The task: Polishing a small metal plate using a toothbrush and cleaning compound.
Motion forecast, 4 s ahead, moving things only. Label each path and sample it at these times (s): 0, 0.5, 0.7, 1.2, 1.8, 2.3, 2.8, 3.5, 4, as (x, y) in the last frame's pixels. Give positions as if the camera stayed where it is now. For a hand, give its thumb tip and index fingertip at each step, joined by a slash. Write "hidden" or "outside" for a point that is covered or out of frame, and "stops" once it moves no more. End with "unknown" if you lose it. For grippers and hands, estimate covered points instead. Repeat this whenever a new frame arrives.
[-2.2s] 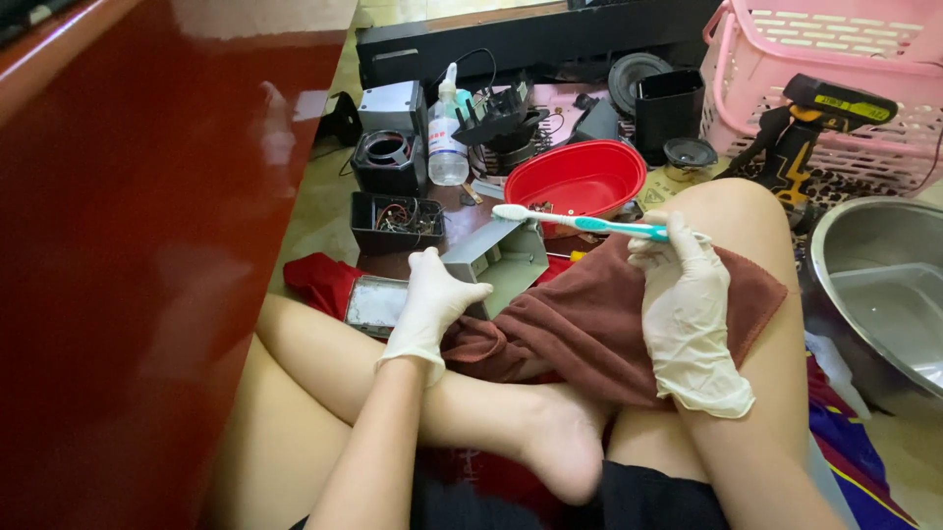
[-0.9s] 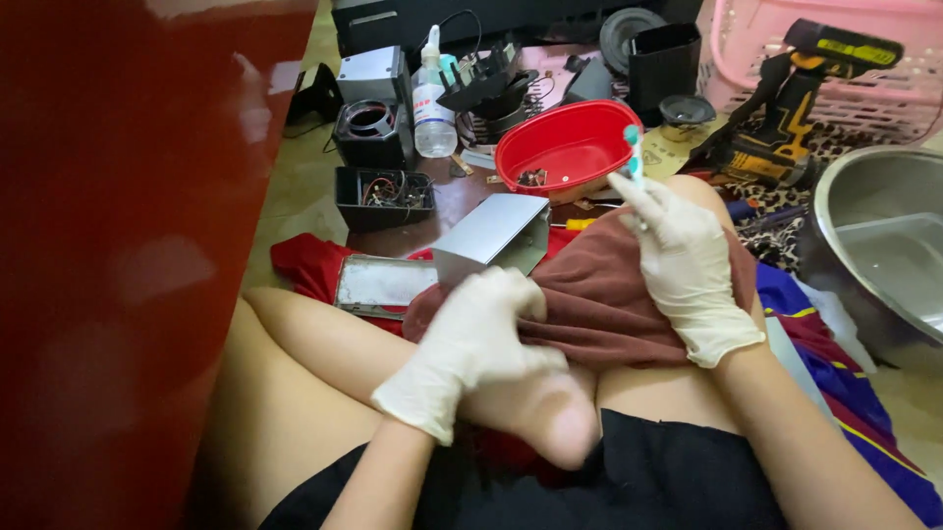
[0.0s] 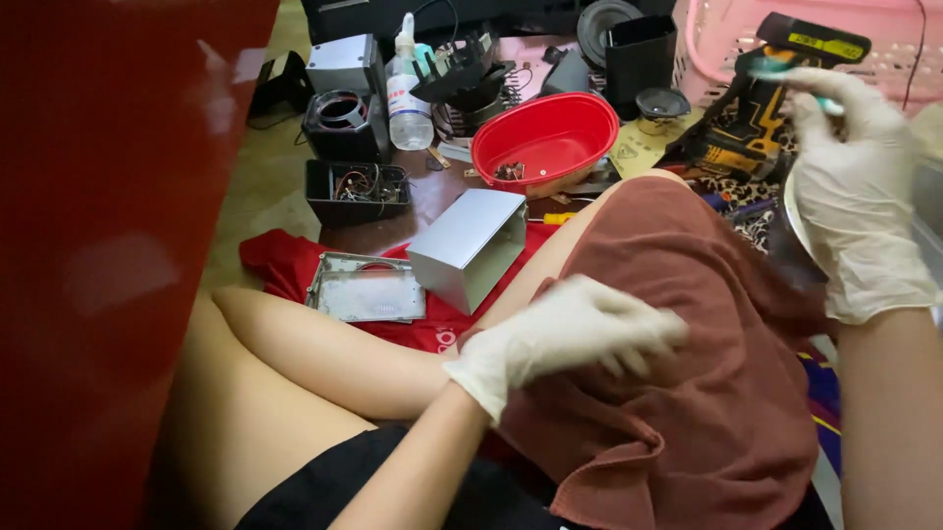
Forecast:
white and teal toothbrush: (803, 85) (636, 125) (631, 141) (601, 178) (563, 213) (570, 215) (573, 214) (565, 212) (568, 201)
silver metal casing: (469, 247) (469, 247) (469, 247) (499, 232) (501, 238) stops
brown towel: (670, 368) (668, 372) (670, 368) (637, 352) stops
left hand: (669, 330)/(665, 350) (595, 282)/(575, 277) (557, 269)/(542, 274) (511, 257)/(422, 208) (527, 281)/(454, 226) stops
right hand: (796, 107)/(787, 79) (735, 125)/(699, 110) (728, 134)/(687, 125) (644, 159)/(638, 159) (614, 172)/(596, 185) (621, 163)/(598, 190) (628, 167)/(600, 195) (597, 181)/(591, 189) (602, 176)/(594, 182)

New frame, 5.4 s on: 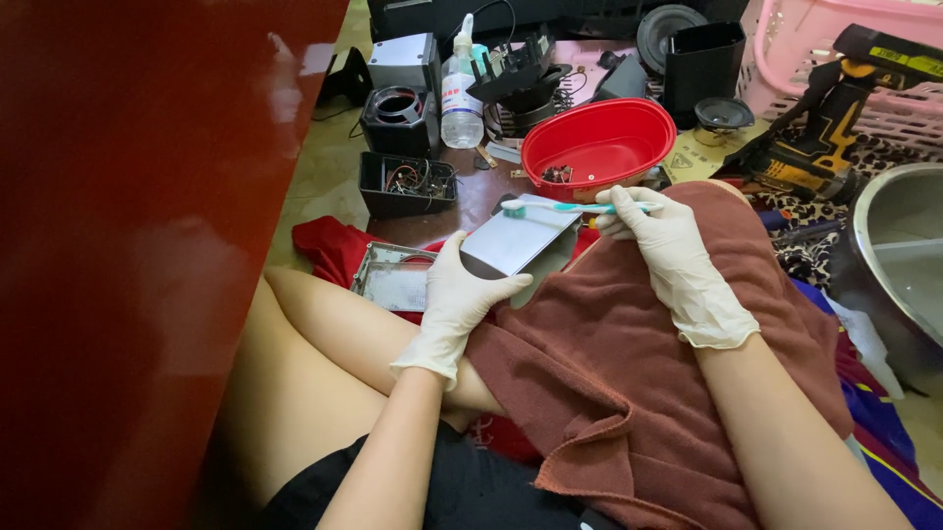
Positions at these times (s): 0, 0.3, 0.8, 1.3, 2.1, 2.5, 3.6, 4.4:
white and teal toothbrush: (578, 208) (580, 207) (570, 211) (576, 209) (566, 218) (564, 218) (555, 225) (543, 232)
right hand: (610, 186)/(599, 193) (612, 187)/(600, 194) (601, 189)/(591, 194) (615, 189)/(600, 191) (607, 195)/(595, 200) (607, 194)/(592, 201) (596, 198)/(581, 203) (580, 204)/(563, 214)

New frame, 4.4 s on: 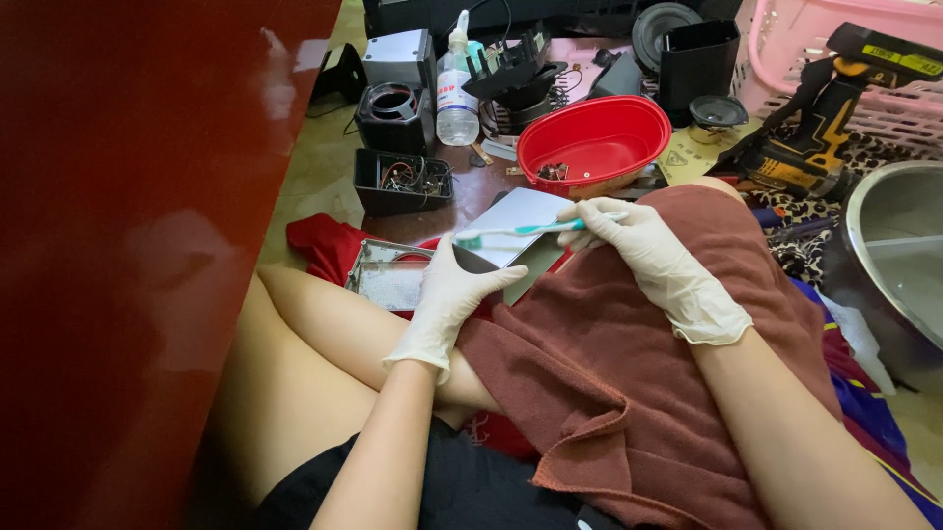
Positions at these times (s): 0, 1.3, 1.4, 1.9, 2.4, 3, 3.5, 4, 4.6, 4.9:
white and teal toothbrush: (539, 228) (539, 217) (528, 226) (523, 230) (551, 210) (574, 203) (570, 207) (557, 213) (565, 207) (569, 203)
right hand: (576, 200)/(559, 210) (570, 198)/(557, 200) (566, 204)/(551, 212) (559, 207)/(545, 216) (582, 192)/(566, 197) (608, 185)/(592, 191) (595, 187)/(582, 192) (589, 189)/(574, 197) (598, 183)/(581, 191) (602, 183)/(584, 191)

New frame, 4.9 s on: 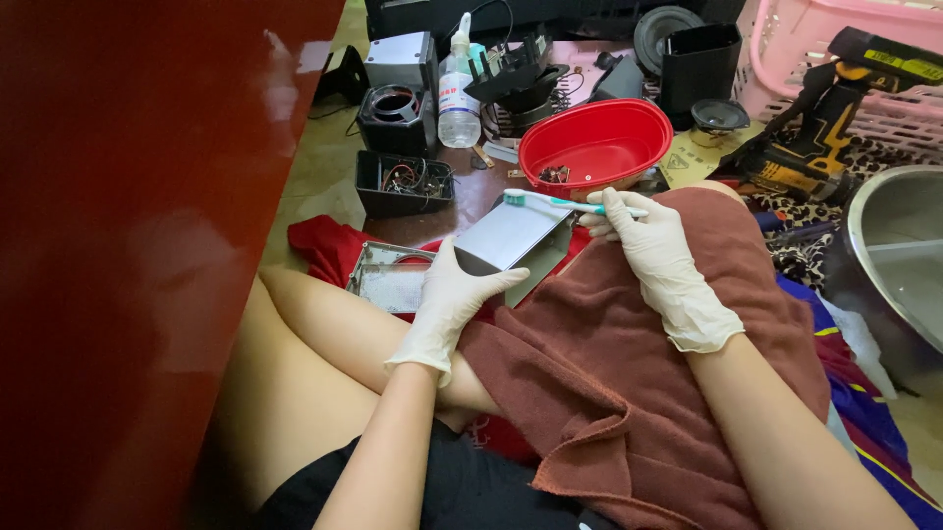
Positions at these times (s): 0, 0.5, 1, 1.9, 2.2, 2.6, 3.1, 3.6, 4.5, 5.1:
white and teal toothbrush: (573, 205) (567, 205) (563, 206) (562, 208) (566, 206) (561, 214) (570, 209) (587, 207) (590, 220) (603, 220)
right hand: (606, 185)/(588, 193) (588, 194)/(579, 196) (582, 199)/(574, 199) (577, 201)/(571, 201) (582, 200)/(574, 200) (583, 204)/(574, 205) (600, 193)/(584, 198) (607, 190)/(610, 194) (622, 199)/(611, 206) (638, 187)/(626, 206)

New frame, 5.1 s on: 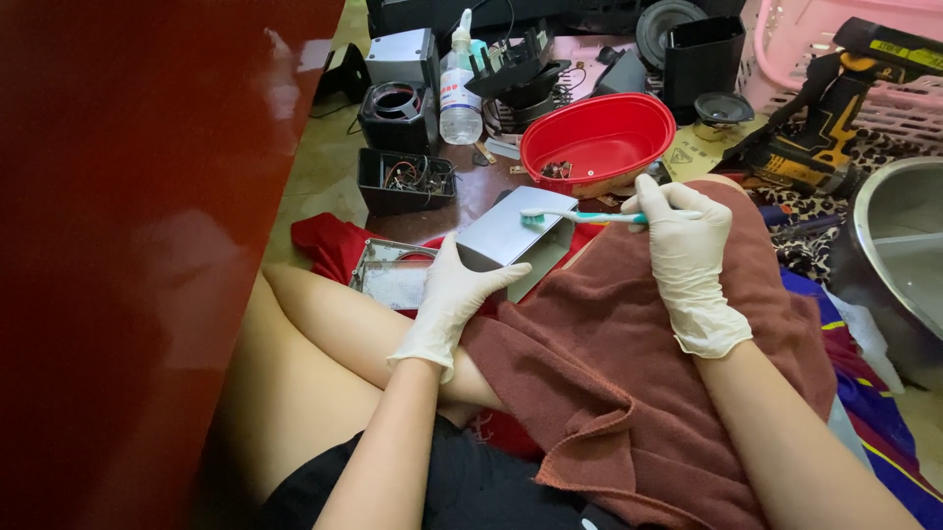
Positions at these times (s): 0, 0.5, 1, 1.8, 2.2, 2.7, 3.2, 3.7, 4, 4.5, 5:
white and teal toothbrush: (604, 216) (602, 211) (608, 207) (598, 214) (596, 209) (592, 212) (590, 211) (592, 210) (583, 217) (589, 225) (575, 226)
right hand: (640, 183)/(628, 202) (629, 176)/(621, 198) (641, 174)/(630, 195) (628, 180)/(619, 201) (627, 178)/(617, 196) (618, 181)/(612, 200) (613, 182)/(608, 202) (616, 183)/(610, 201) (610, 184)/(604, 204) (638, 182)/(617, 210) (616, 183)/(604, 209)

